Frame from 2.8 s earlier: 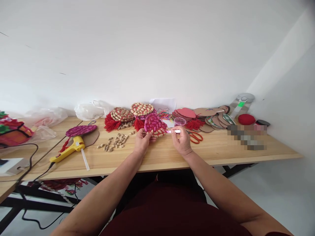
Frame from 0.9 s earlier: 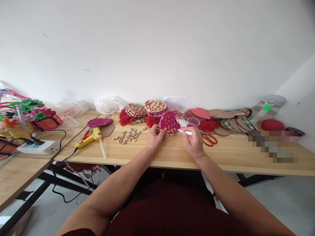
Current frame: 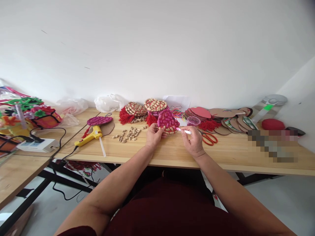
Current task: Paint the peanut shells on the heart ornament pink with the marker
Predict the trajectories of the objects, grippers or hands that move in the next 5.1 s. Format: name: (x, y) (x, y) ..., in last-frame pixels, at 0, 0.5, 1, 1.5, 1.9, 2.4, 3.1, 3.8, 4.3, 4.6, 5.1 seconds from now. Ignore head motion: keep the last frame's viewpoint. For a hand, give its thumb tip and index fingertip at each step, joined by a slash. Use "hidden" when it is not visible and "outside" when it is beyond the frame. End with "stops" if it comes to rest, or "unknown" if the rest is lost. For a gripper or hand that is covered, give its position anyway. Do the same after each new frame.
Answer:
white marker with pink tip: (184, 130) (185, 131) (194, 128) (199, 118) (196, 118) (201, 117) (190, 127) (187, 129) stops
right hand: (183, 131)/(182, 130) (184, 131)/(183, 131) (193, 126)/(192, 125) (195, 116)/(199, 119) (192, 118)/(196, 120) (198, 115)/(199, 118) (189, 127)/(188, 126) (187, 130)/(185, 129) stops

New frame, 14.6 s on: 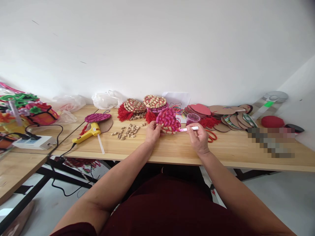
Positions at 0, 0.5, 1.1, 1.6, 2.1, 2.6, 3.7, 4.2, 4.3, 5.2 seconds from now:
left hand: (162, 124)/(160, 124) (162, 124)/(161, 124) (162, 124)/(161, 124) (162, 124)/(160, 124) (163, 124)/(160, 125) (163, 124)/(160, 124) (167, 126)/(162, 126) stops

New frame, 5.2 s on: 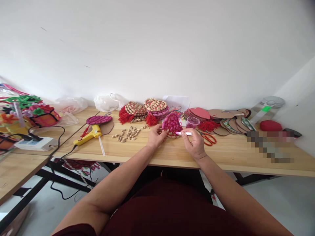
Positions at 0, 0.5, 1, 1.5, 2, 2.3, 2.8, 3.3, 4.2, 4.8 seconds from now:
white marker with pink tip: (184, 133) (185, 132) (186, 132) (184, 133) (184, 133) (184, 132) (184, 134) (187, 132) (196, 119) (189, 129)
right hand: (183, 133)/(182, 132) (184, 132)/(183, 131) (186, 131)/(185, 131) (184, 132)/(183, 132) (183, 133)/(182, 132) (184, 133)/(183, 133) (184, 133)/(183, 133) (186, 132)/(185, 132) (193, 118)/(196, 121) (189, 127)/(188, 127)

